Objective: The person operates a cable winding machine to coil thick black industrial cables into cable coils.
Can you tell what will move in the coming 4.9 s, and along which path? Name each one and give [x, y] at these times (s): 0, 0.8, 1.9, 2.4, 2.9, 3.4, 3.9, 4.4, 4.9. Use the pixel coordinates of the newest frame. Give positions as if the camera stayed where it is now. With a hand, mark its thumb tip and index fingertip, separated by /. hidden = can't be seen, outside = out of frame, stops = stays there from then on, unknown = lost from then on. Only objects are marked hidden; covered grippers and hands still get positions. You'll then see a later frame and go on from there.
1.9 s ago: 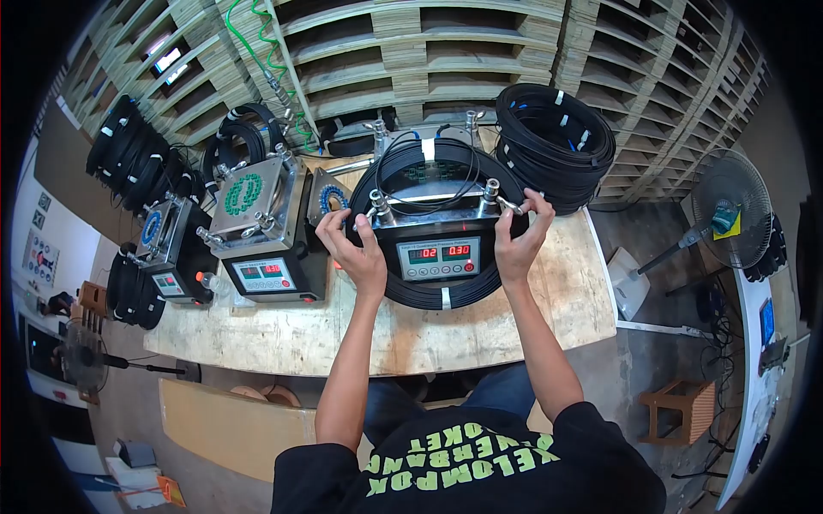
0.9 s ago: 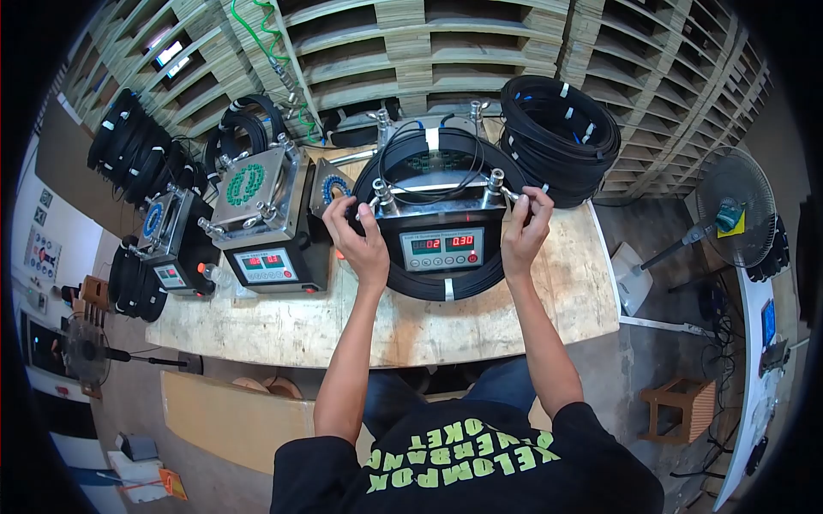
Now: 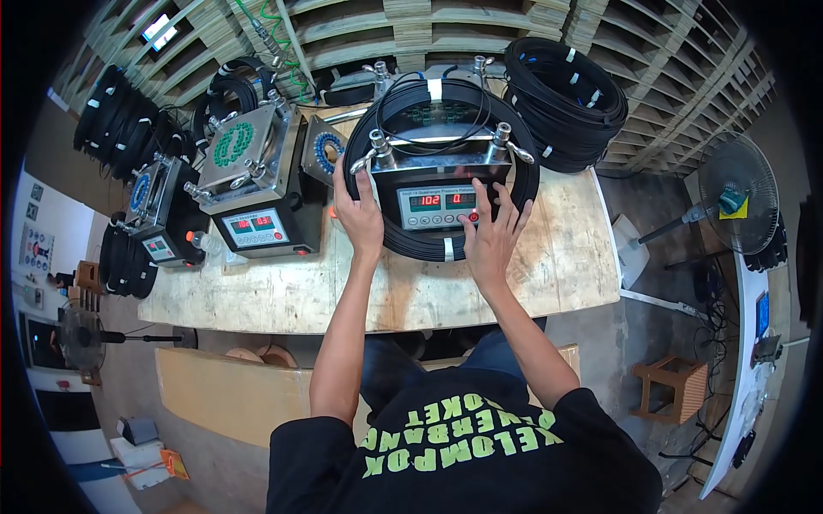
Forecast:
left hand: [362, 169]/[345, 155] [371, 165]/[346, 153] [361, 166]/[356, 169] [362, 65]/[356, 66] [374, 74]/[372, 66] [377, 88]/[384, 53] [367, 75]/[369, 54] [361, 67]/[374, 64] [361, 63]/[380, 68]
right hand: [465, 219]/[478, 181] [531, 141]/[518, 149] [526, 133]/[532, 126] [495, 58]/[502, 54] [488, 62]/[483, 58] [480, 70]/[479, 54] [508, 54]/[493, 50] stops

